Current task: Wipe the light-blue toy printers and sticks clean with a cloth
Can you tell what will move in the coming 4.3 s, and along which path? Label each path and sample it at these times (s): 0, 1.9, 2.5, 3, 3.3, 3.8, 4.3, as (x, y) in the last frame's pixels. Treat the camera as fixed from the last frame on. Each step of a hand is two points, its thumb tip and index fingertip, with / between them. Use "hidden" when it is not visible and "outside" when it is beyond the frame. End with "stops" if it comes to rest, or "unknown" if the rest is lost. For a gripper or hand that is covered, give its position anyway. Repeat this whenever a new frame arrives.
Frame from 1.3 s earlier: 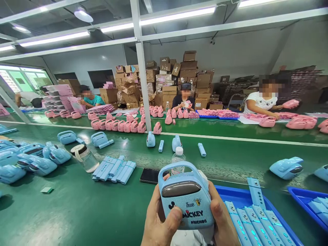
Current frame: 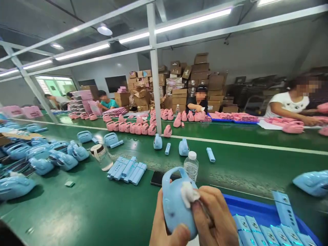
light-blue toy printer: (178, 204) (213, 151) stops
light-blue toy printer: (313, 183) (313, 183) (303, 179) (257, 206) (221, 219) (210, 217) (201, 210)
white wiping cloth: (189, 194) (224, 159) (241, 169) (283, 195) (271, 227) (253, 234) (257, 217)
right hand: (198, 200)/(191, 188) (218, 147)/(221, 146) (292, 173)/(294, 169) (272, 193)/(252, 184) (255, 237)/(229, 187) outside/(212, 197) (252, 197)/(231, 188)

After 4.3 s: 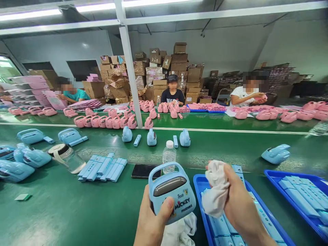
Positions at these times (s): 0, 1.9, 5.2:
light-blue toy printer: (172, 194) (147, 197) (206, 136)
light-blue toy stick: (239, 175) (239, 175) (180, 198)
white wiping cloth: (216, 189) (175, 189) (209, 182)
left hand: (172, 195)/(165, 184) (133, 188)/(151, 185) (180, 199)/(192, 198)
right hand: (212, 174)/(199, 169) (176, 198)/(177, 192) (207, 156)/(203, 173)

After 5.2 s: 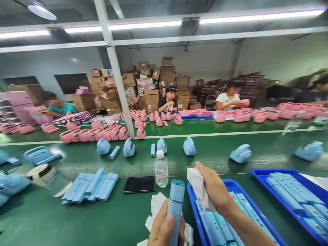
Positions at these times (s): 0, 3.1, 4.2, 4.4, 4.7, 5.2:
light-blue toy printer: (241, 154) (197, 186) (163, 205) (163, 212) (160, 216) (159, 213)
light-blue toy stick: (175, 208) (200, 150) stops
white wiping cloth: (199, 187) (229, 192) (195, 210) (195, 218) (196, 221) (195, 210)
left hand: (171, 208)/(185, 206) (190, 218)/(177, 175) (171, 228)/(157, 191) (171, 238)/(160, 195) (171, 245)/(155, 198) (165, 244)/(152, 198)
right hand: (196, 161)/(194, 179) (217, 178)/(216, 182) (180, 212)/(178, 184) (178, 225)/(176, 188) (176, 230)/(174, 189) (183, 215)/(181, 187)

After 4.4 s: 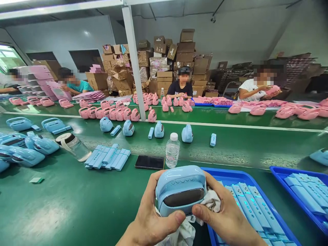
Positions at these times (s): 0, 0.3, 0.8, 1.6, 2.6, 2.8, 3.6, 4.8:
light-blue toy printer: (181, 191) (180, 194) (176, 192) (169, 188) (173, 196) (175, 197) (175, 196) (169, 201)
white wiping cloth: (210, 202) (211, 204) (209, 194) (203, 180) (203, 197) (205, 198) (204, 198) (199, 204)
left hand: (185, 214)/(174, 175) (184, 219)/(169, 177) (177, 216)/(165, 176) (175, 210)/(163, 177) (177, 226)/(162, 180) (178, 227)/(161, 182) (180, 226)/(165, 180) (176, 225)/(158, 184)
right hand: (192, 204)/(189, 171) (189, 208)/(188, 172) (196, 196)/(194, 171) (194, 177)/(197, 181) (183, 212)/(181, 174) (184, 212)/(182, 175) (185, 213)/(183, 176) (181, 218)/(180, 176)

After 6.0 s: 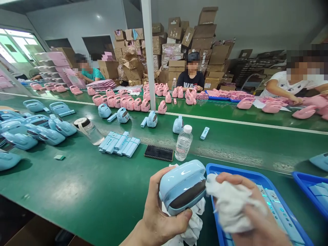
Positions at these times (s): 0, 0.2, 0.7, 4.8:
light-blue toy printer: (182, 187) (181, 182) (175, 183) (206, 127)
light-blue toy printer: (320, 163) (320, 163) hidden (287, 170)
white wiping cloth: (232, 203) (196, 196) (190, 206) (324, 163)
left hand: (189, 212)/(172, 171) (189, 208)/(170, 172) (189, 203)/(169, 174) unknown
right hand: (230, 193)/(223, 180) (195, 204)/(191, 200) (189, 196)/(184, 189) (291, 157)/(271, 142)

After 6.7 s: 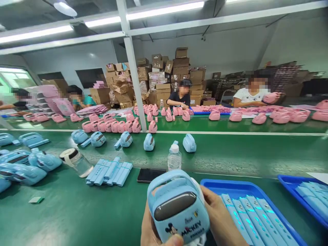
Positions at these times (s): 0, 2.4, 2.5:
light-blue toy printer: (178, 210) (235, 144) (237, 145)
white wiping cloth: (198, 191) (245, 149) (268, 172)
right hand: (192, 193)/(185, 191) (238, 145)/(241, 146) (255, 166)/(256, 167)

